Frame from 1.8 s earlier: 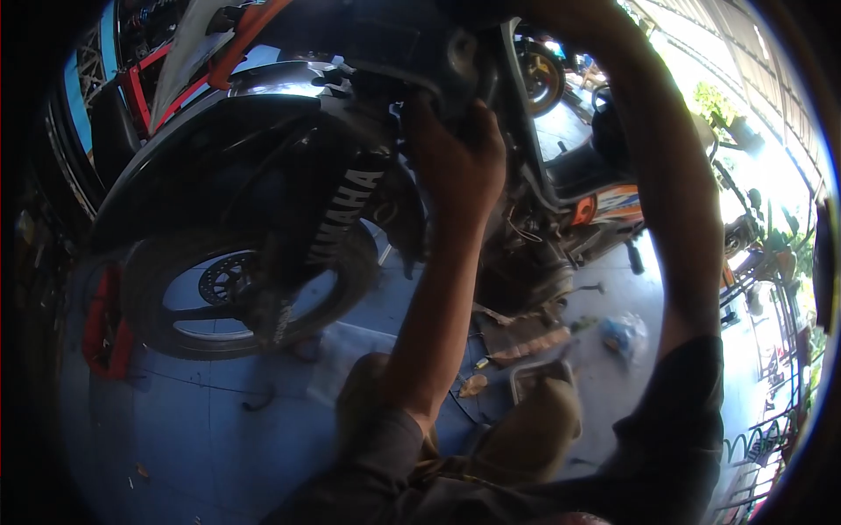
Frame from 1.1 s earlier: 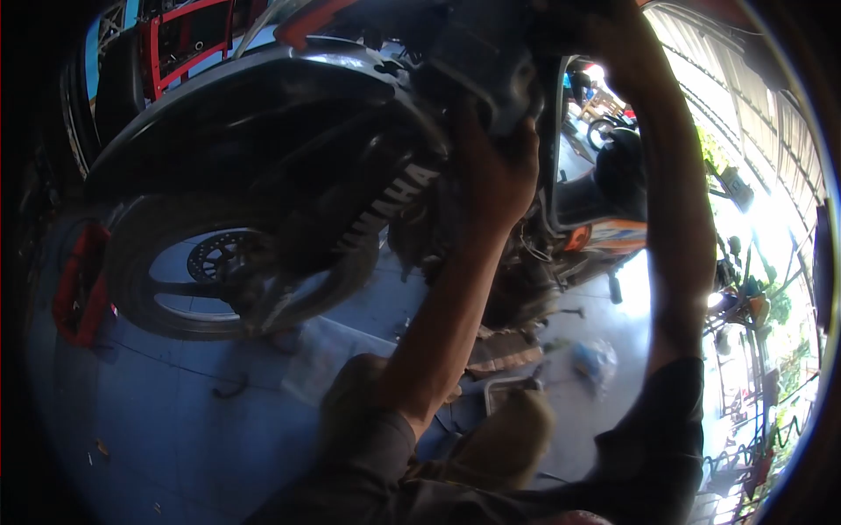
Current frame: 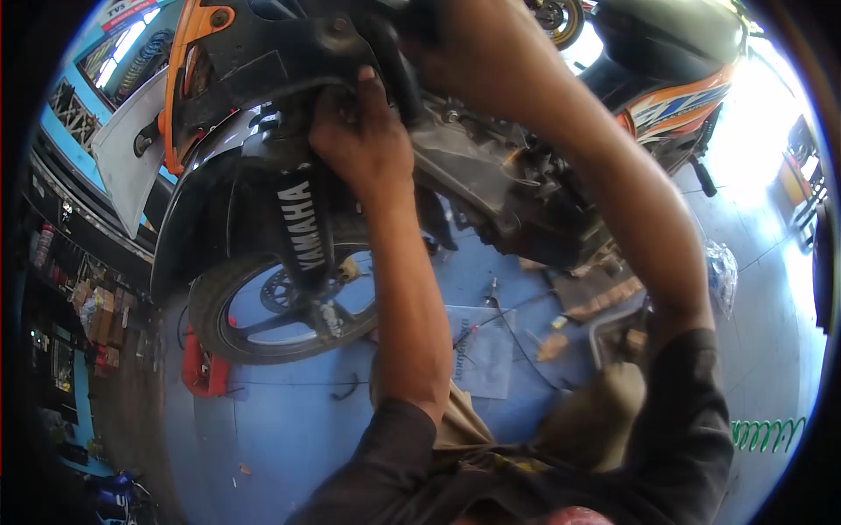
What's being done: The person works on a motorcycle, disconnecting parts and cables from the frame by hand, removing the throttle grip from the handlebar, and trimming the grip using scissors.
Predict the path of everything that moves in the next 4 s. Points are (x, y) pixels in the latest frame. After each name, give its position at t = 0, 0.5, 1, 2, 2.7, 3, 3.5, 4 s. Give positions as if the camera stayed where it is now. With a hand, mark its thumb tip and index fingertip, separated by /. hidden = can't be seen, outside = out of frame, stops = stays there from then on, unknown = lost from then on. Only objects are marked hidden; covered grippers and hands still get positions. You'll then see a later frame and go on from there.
black throttle cable: hidden (429, 111) (419, 97) (419, 69) (459, 75) (454, 74) (465, 79) (489, 98)
left hand: (370, 75)/(371, 82) (364, 74)/(366, 80) (366, 67)/(370, 63) (366, 56)/(360, 51) (332, 51)/(312, 48) (324, 52)/(323, 42) stops
right hand: (398, 48)/(393, 27) (400, 102)/(428, 70) (398, 95)/(420, 75) (435, 80)/(430, 63) (493, 115)/(489, 80) (486, 100)/(486, 74) (496, 95)/(508, 91) (554, 127)/(560, 130)

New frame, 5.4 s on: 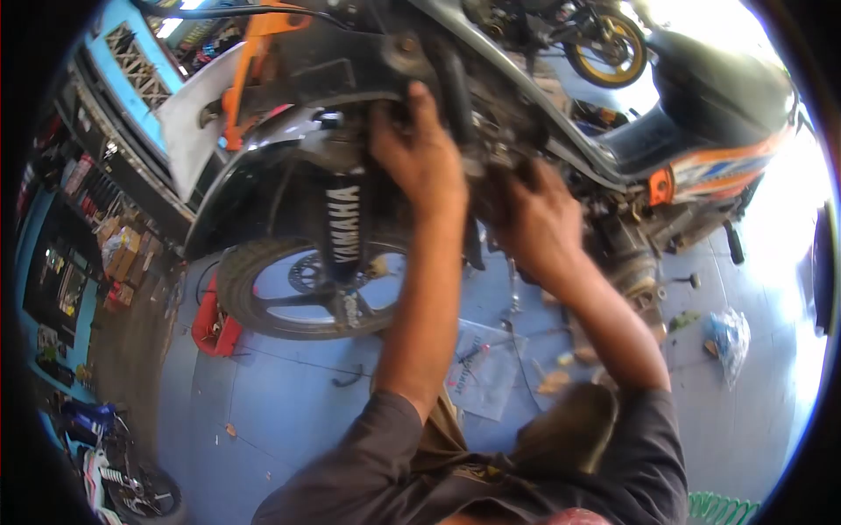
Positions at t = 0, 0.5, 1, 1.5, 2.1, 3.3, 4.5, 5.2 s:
black throttle cable: (506, 164) (265, 6) outside (277, 2) (499, 160) (523, 179) (507, 161) (507, 152)
left hand: (432, 87)/(410, 78) (331, 6)/(298, 22) outside (331, 5)/(302, 15) (332, 11)/(304, 28) (306, 13)/outside (490, 132)/(449, 118) (480, 120)/(452, 130)
right hand: (494, 200)/(495, 169) (518, 141)/(520, 128) (502, 173)/(513, 164) (514, 191)/(523, 174) (509, 207)/(515, 194) (520, 214)/(531, 211) (502, 165)/(518, 140) (512, 182)/(518, 165)

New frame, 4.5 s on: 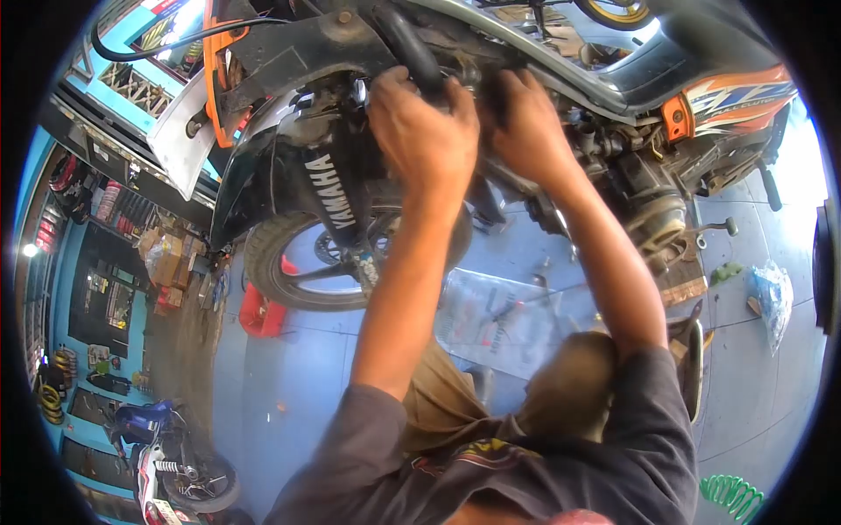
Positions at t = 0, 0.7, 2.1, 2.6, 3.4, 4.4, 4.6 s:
black throttle cable: (484, 102) (482, 92) (481, 93) (489, 89) (437, 166) (456, 152) (463, 155)
left hand: (448, 75)/(400, 71) (442, 66)/(418, 82) (360, 53)/(356, 49) (336, 52)/(362, 51) (333, 61)/(358, 57) (371, 71)/(369, 70) (365, 69)/(368, 72)
right hand: (476, 106)/(492, 79) (494, 123)/(497, 105) (498, 128)/(495, 102) (503, 124)/(501, 92) (382, 51)/(403, 44) (412, 79)/(421, 58) (404, 67)/(424, 51)

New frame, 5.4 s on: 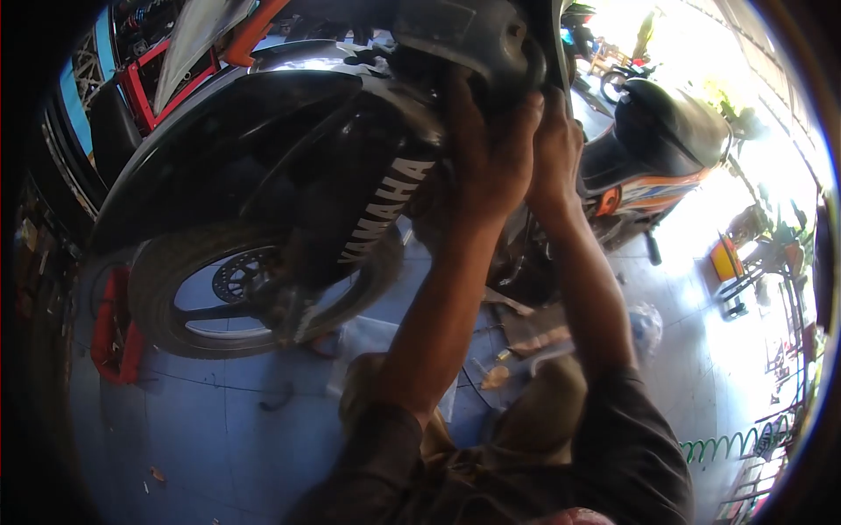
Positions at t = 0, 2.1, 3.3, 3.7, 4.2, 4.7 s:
black throttle cable: hidden (565, 219) (573, 154) (570, 156) (577, 164) (573, 171)
left hand: (540, 98)/(487, 44) (527, 99)/(496, 77) (525, 117)/(484, 82) (525, 116)/(483, 78) (546, 118)/(483, 50) (537, 117)/(490, 62)
right hand: (518, 102)/(533, 91) (568, 17)/(571, 10) (536, 162)/(540, 145) (541, 169)/(541, 153) (551, 169)/(551, 169) (543, 179)/(544, 169)

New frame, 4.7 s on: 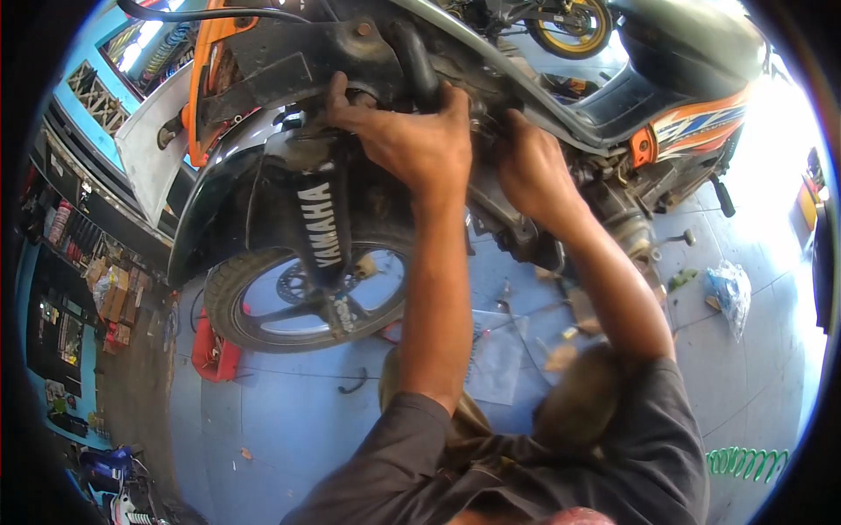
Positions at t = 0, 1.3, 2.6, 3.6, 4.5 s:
black throttle cable: (497, 129) (509, 130) (565, 164) (558, 169) (549, 142)
left hand: (446, 86)/(343, 74) (449, 82)/(354, 69) outside outside outside
right hand: (500, 144)/(505, 132) (493, 125)/(483, 120) (564, 216)/(561, 203) (573, 257)/(572, 244) (599, 261)/(595, 245)

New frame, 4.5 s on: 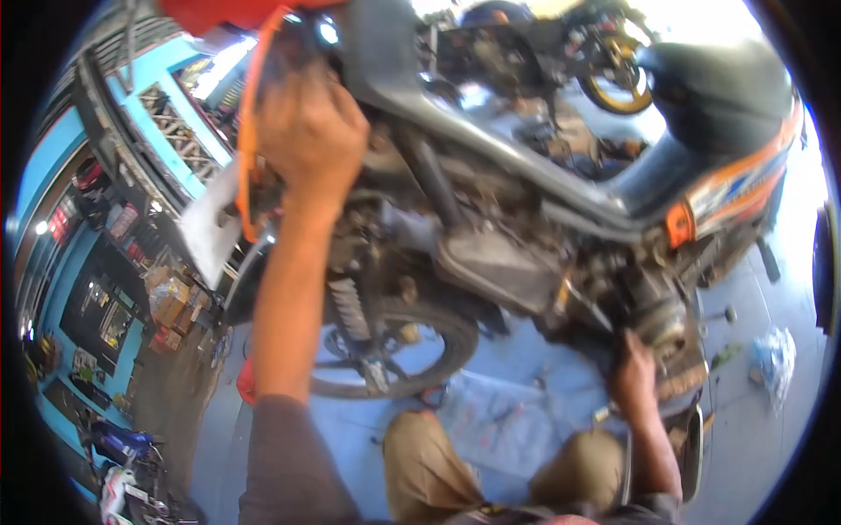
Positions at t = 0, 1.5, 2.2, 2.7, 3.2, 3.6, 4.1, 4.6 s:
black throttle cable: (541, 256) (539, 245) (539, 260) (528, 263) (535, 271) (528, 262) (533, 263) (524, 252)
left hand: (331, 79)/(325, 64) (587, 300)/(584, 299) (572, 322)/(574, 291) (545, 314)/(568, 323) (552, 306)/(575, 294) (549, 290)/(566, 286) (539, 275)/(562, 285) (537, 277)/(553, 287)
right hand: (622, 351)/(620, 335) (613, 356)/(615, 349) (581, 383)/(580, 375) (587, 387)/(587, 380) (592, 375)/(594, 364) (583, 356)/(587, 349) (580, 367)/(577, 352) (572, 341)/(571, 335)

